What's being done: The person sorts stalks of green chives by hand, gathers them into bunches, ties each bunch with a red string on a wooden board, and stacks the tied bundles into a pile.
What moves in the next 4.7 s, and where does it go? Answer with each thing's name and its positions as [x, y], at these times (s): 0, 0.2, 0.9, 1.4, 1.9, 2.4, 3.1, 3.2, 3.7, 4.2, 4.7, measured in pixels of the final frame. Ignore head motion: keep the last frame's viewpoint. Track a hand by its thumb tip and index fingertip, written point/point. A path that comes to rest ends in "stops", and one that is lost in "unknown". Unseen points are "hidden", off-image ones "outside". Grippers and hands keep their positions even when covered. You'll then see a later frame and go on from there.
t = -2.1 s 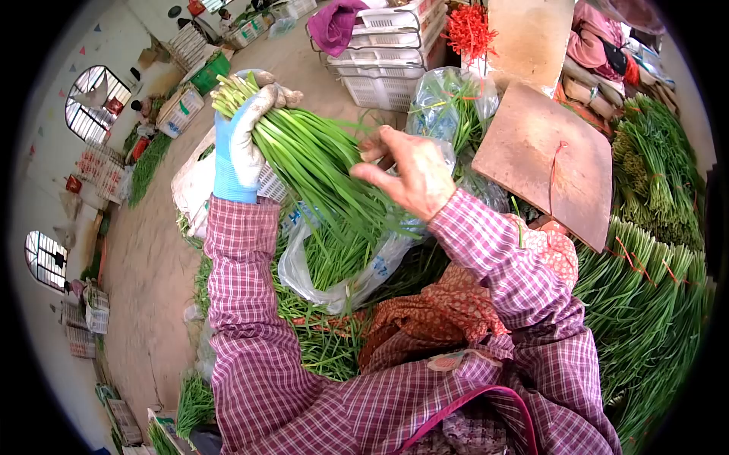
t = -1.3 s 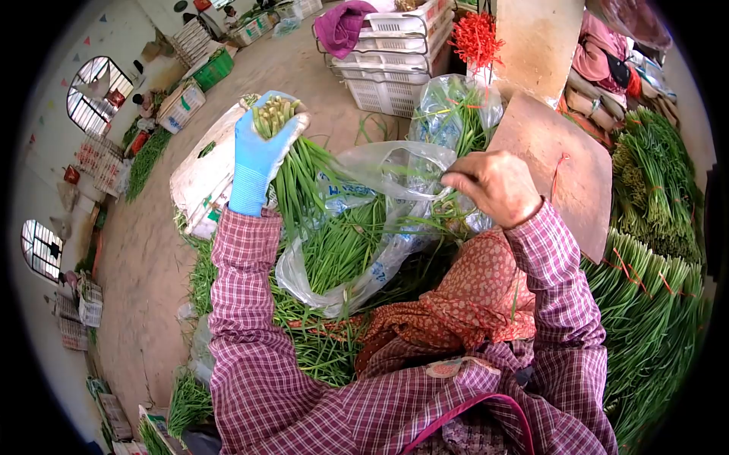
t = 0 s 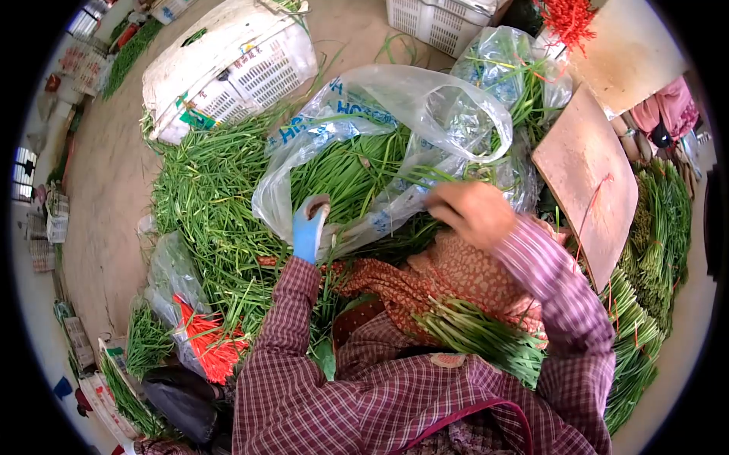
bunch of green chives: hidden hidden hidden hidden hidden hidden hidden hidden [332, 171] [370, 181] [410, 186]
clear plastic bag with blue print: [370, 159] [368, 147] [378, 141] [360, 153] [366, 171] [367, 180] [369, 177] [369, 177] [361, 175] stops
left hand: [326, 206]/[327, 198] [353, 175]/[355, 171] [354, 184]/[345, 177] [312, 222]/[312, 207] [267, 244]/[263, 236] [310, 244]/[287, 223] [316, 254]/[295, 233] [315, 252]/[293, 233] [305, 207]/[294, 191] [407, 258]/[378, 225] [409, 299]/[413, 262]
right hand: [438, 213]/[435, 203] [393, 195]/[391, 190] [398, 191]/[401, 186] [352, 234]/[342, 217] [360, 268]/[350, 259] [383, 282]/[372, 267] [371, 273]/[366, 263] [364, 263]/[366, 255] [327, 209]/[328, 221] [361, 221]/[378, 206] [496, 191]/[473, 158]

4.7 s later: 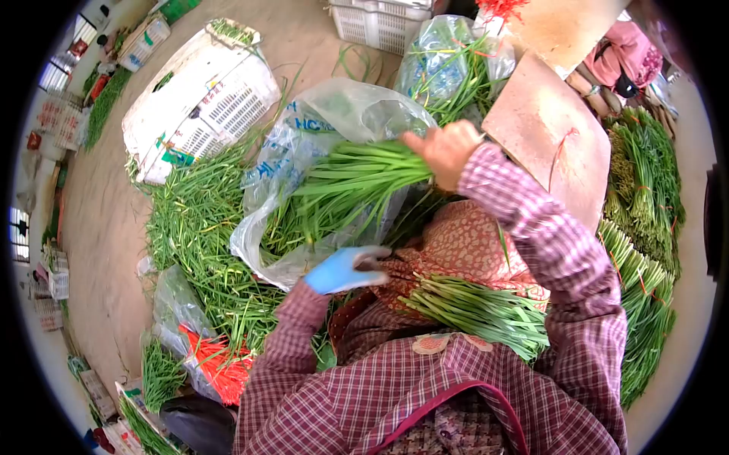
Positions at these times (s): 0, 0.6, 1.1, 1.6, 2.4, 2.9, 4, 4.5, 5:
bunch of green chives: [364, 176] [377, 236] [387, 259] [374, 198] [332, 183] [336, 183] [338, 184] [335, 178] [332, 178]
left hand: [386, 281]/[387, 248] [323, 80]/[359, 56] [364, 306]/[415, 288] [365, 261]/[366, 238] [344, 263]/[348, 252] [333, 268]/[344, 248] [345, 241]/[345, 225] [340, 237]/[335, 208] [329, 240]/[323, 201]
right hand: [445, 164]/[417, 140] [456, 171]/[412, 174] [407, 160]/[354, 194] [388, 174]/[399, 134] [406, 116]/[407, 94] [453, 80]/[446, 77] [368, 157]/[366, 146] [473, 108]/[476, 89] [474, 106]/[473, 105]

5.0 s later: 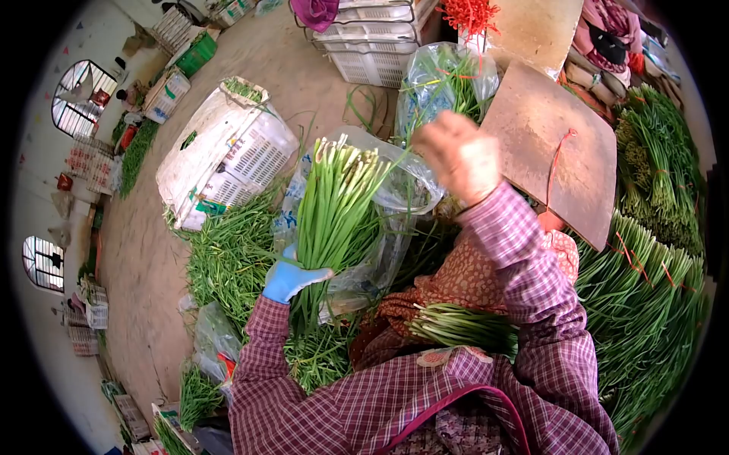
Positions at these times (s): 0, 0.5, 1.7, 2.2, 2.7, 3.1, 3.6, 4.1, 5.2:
bunch of green chives: [330, 222] [339, 231] [321, 204] [281, 201] [321, 200] [397, 221] [367, 242] [367, 259] [262, 153]
left hand: [331, 274]/[326, 242] [330, 278]/[326, 248] [303, 239]/[290, 197] [298, 242]/[273, 208] [340, 248]/[344, 229] [389, 307]/[406, 257] [263, 202]/[310, 150] [326, 193]/[342, 172] [168, 89]/[176, 85]
right hand: [428, 142]/[427, 142] [366, 160]/[374, 150] [388, 173]/[397, 176] [454, 164]/[467, 150] [370, 171]/[368, 156] [400, 187]/[376, 175] [358, 227]/[336, 203] [368, 234]/[372, 196] [347, 178]/[341, 170]

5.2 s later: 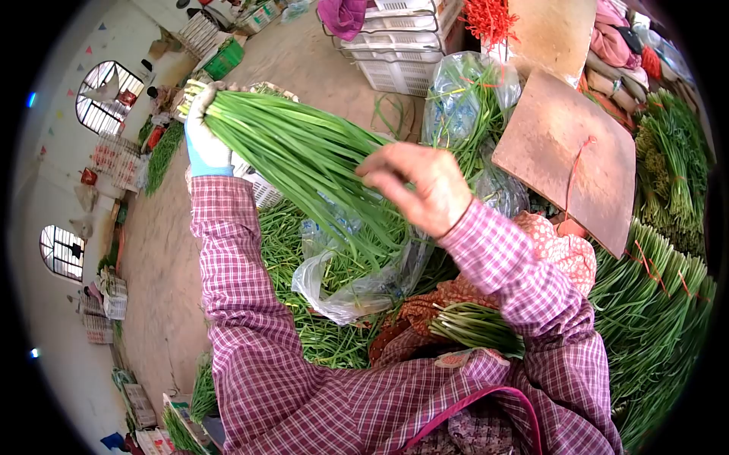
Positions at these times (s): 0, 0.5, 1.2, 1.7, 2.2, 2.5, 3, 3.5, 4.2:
bunch of green chives: [298, 154] [313, 144] [299, 138] [492, 56] [613, 161] [586, 176] [579, 160] [588, 174] [588, 174]
clear plastic bag with blue print: [359, 250] [359, 250] [359, 250] [359, 250] [359, 250] [359, 250] [359, 250] [365, 224] [357, 226]
left hand: [208, 90]/[215, 87] [226, 83]/[233, 68] [409, 135]/[417, 113] [533, 22]/outside [585, 118]/[584, 108] [540, 103]/[524, 86] [571, 158]/[567, 128] [337, 267]/[336, 262] [352, 275]/[338, 267]
right hand: [378, 177]/[373, 170] [352, 187]/[359, 177] [402, 197]/[422, 123] [483, 81]/[536, 21] [613, 173]/[623, 137] [568, 179]/[583, 143] [571, 180]/[584, 143] [394, 231]/[387, 216] [418, 290]/[405, 293]

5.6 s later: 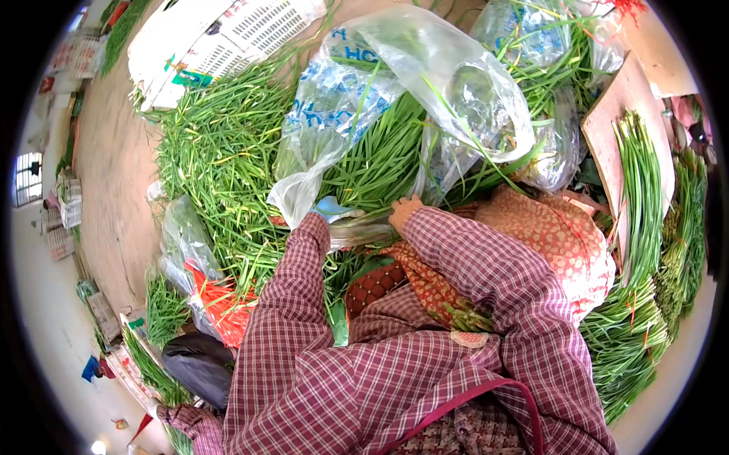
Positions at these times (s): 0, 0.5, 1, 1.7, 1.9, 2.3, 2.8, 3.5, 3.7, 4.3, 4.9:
bunch of green chives: [376, 165] [380, 161] [371, 165] [395, 169] [425, 191] [501, 242] [613, 215] [548, 194] [534, 186] [485, 150] [437, 148]
left hand: [362, 216]/[336, 203] [361, 206]/[363, 198] [331, 189]/[336, 189] [382, 197]/[393, 199] [411, 261]/[426, 249] [582, 333]/[544, 256] unknown
right hand: [409, 233]/[397, 222] [413, 231]/[404, 223] [406, 225]/[402, 212] [415, 221]/[368, 182] [440, 274]/[387, 244] [527, 358]/[617, 267] unknown

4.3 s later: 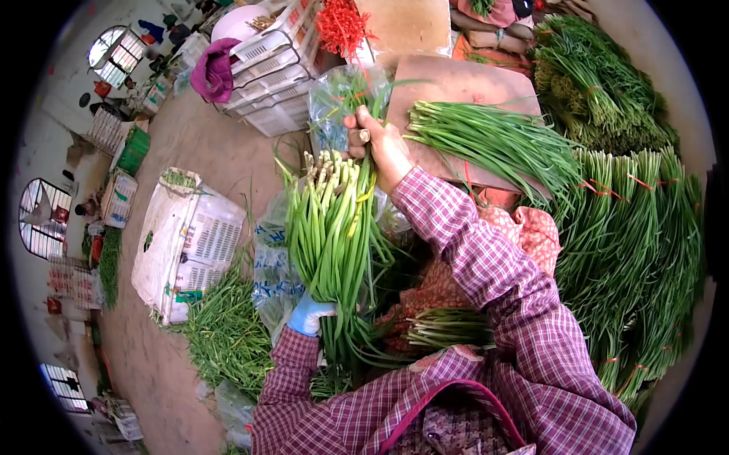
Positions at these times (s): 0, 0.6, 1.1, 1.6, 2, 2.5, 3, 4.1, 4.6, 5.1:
bunch of green chives: [333, 245] [314, 264] [313, 266] [308, 271] [316, 272] [312, 267] [295, 279] [318, 268] [318, 268] [329, 269]
left hand: [338, 307]/[345, 286] [323, 320]/[330, 300] [327, 323]/[336, 302] [321, 331]/[331, 312] [327, 333]/[337, 298] [314, 324]/[328, 311] [299, 335]/[314, 321] [320, 314]/[315, 283] [325, 312]/[318, 280] [331, 315]/[326, 280]
right hand: [360, 107]/[342, 122] [403, 224]/[409, 199] [336, 227]/[333, 217] [380, 149]/[385, 140] [344, 203]/[345, 197] [337, 182]/[343, 178] [431, 71]/[432, 70] [308, 187]/[311, 182] [319, 222]/[305, 202] [321, 200]/[322, 190]

